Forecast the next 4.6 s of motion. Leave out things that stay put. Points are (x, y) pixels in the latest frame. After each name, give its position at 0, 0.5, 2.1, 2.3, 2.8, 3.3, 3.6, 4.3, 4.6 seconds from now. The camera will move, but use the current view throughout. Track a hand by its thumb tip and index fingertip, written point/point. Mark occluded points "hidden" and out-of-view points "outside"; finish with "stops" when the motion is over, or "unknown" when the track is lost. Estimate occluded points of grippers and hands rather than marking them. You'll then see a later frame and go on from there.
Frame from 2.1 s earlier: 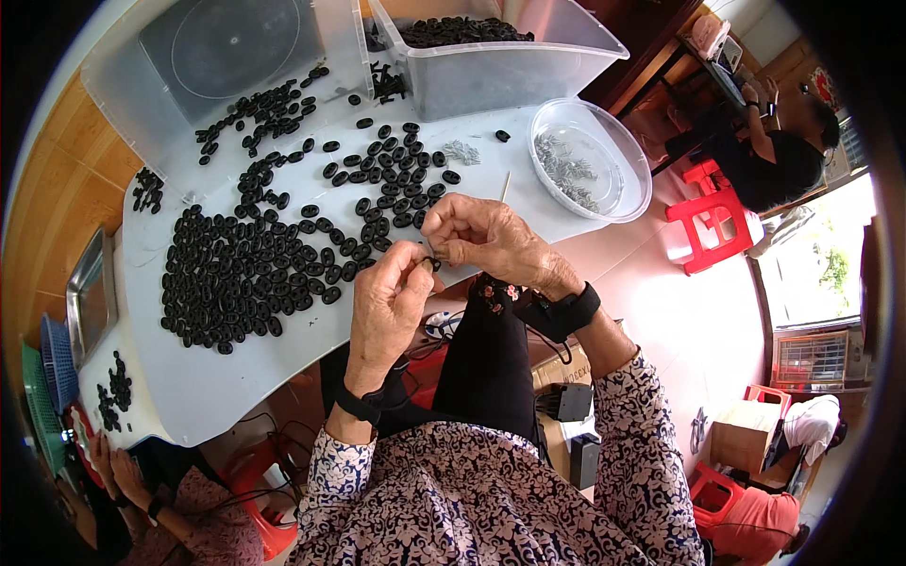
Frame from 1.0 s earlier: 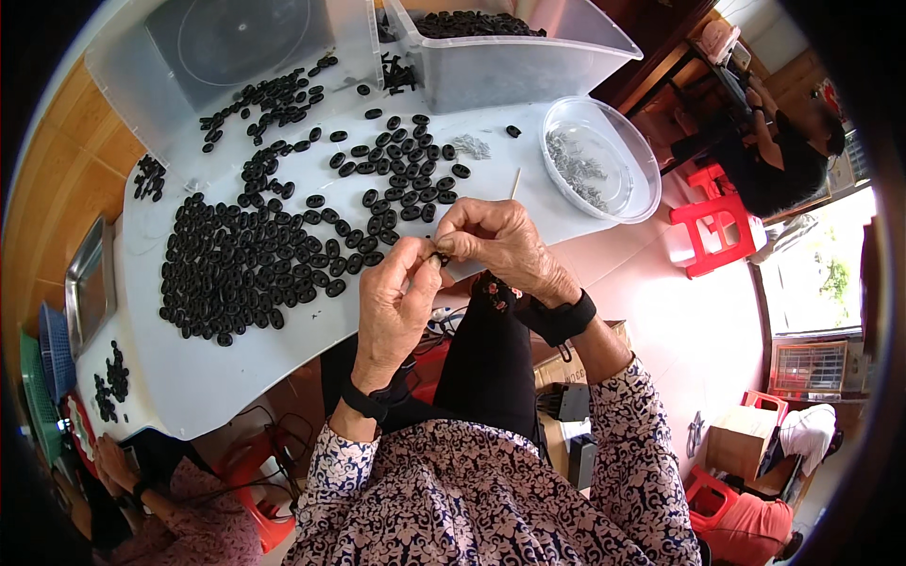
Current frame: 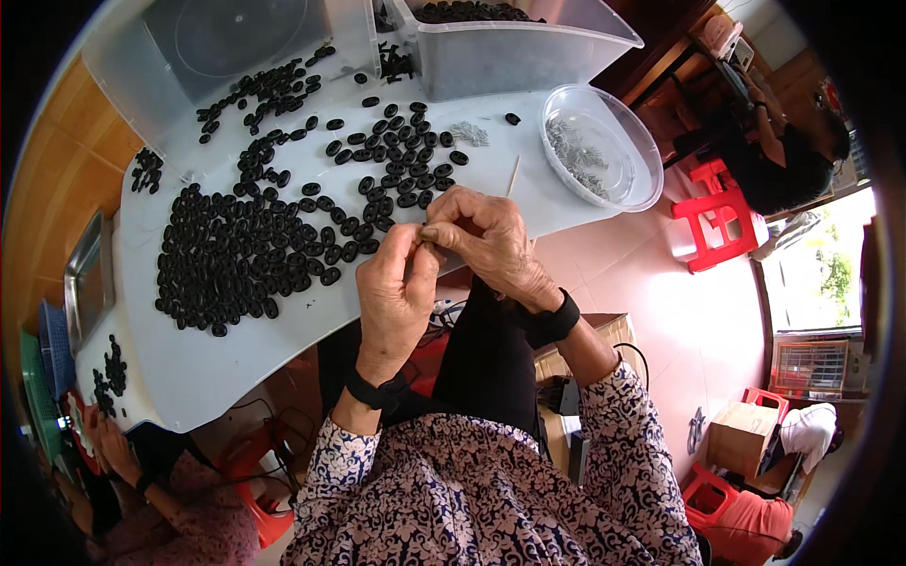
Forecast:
small black plastic clip piece: (426, 238) (430, 237) (434, 227) (435, 235) (394, 245) (397, 240) (390, 244) (397, 236) (398, 232)
black oval plastic cap: (369, 246) (369, 246) (369, 246) (369, 246) (330, 253) (382, 239) (380, 236) (386, 237) (390, 240)
left hand: (427, 245)/(430, 240) (426, 244)/(431, 243) (353, 265)/(341, 242) (349, 268)/(337, 247) (345, 264)/(342, 246) (383, 256)/(374, 231) (379, 252)/(368, 223) (363, 238)/(357, 223) (370, 242)/(368, 221)
right hand: (427, 228)/(432, 229) (430, 220)/(430, 230) (440, 221)/(430, 214) (437, 233)/(425, 223) (397, 245)/(394, 241) (405, 232)/(398, 230) (400, 235)/(395, 234) (404, 235)/(399, 235) (407, 231)/(400, 219)

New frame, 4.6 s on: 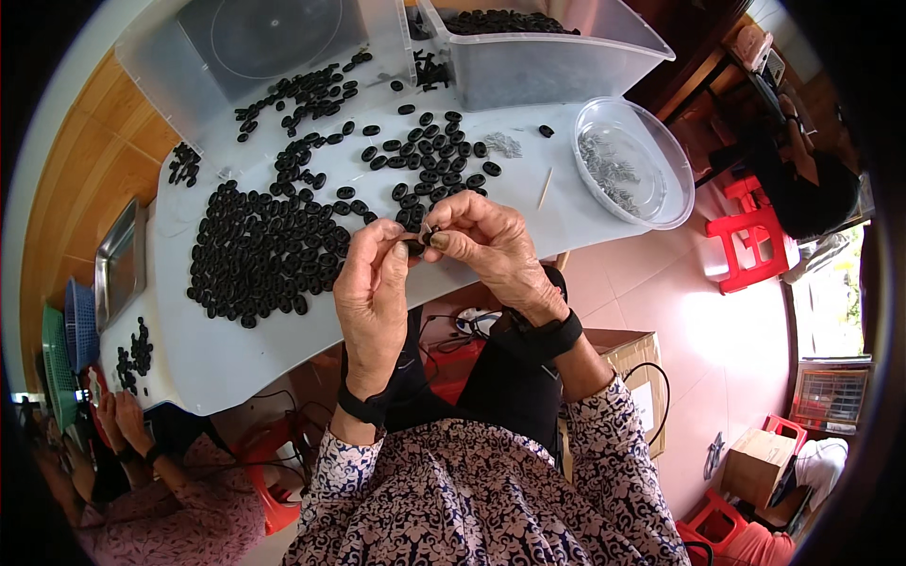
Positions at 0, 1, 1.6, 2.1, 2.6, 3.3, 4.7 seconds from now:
small black plastic clip piece: (428, 238) (418, 250) (426, 234) (423, 242) (415, 255) (424, 250) (424, 263)
black oval plastic cap: (413, 248) (398, 236) (406, 240) (413, 249) (404, 245) (416, 237) (421, 256)
left hand: (400, 246)/(399, 226) (387, 237)/(386, 215) (402, 253)/(393, 224) (408, 254)/(406, 239) (389, 233)/(391, 224) (409, 239)/(414, 238) (411, 244)/(410, 264)
right hand: (436, 238)/(431, 225) (427, 253)/(418, 226) (432, 240)/(430, 209) (429, 249)/(424, 229) (426, 257)/(416, 225) (429, 251)/(421, 215) (409, 286)/(414, 246)

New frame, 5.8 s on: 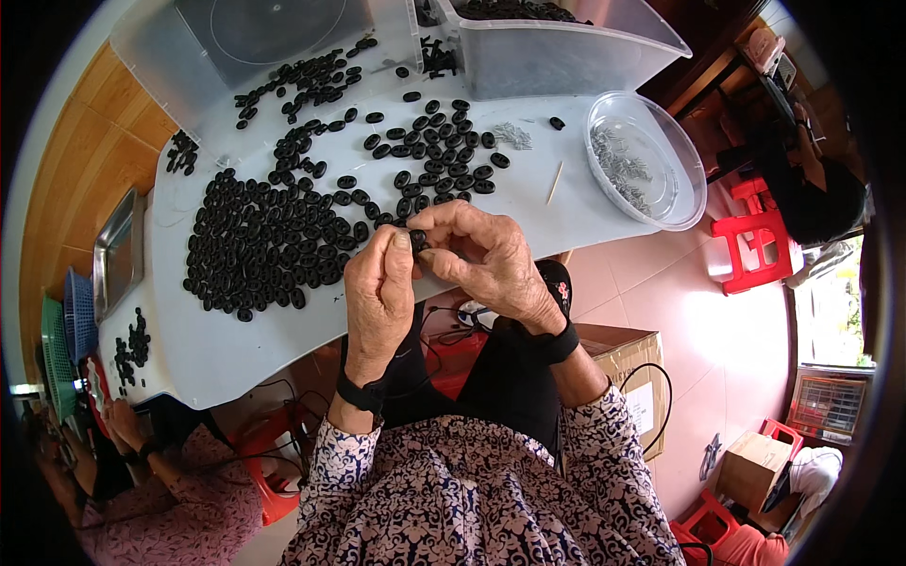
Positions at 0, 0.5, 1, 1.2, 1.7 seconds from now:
right hand: (428, 260)/(416, 224) (414, 280)/(419, 241) (424, 259)/(416, 232) (423, 259)/(413, 235) (416, 272)/(415, 238)

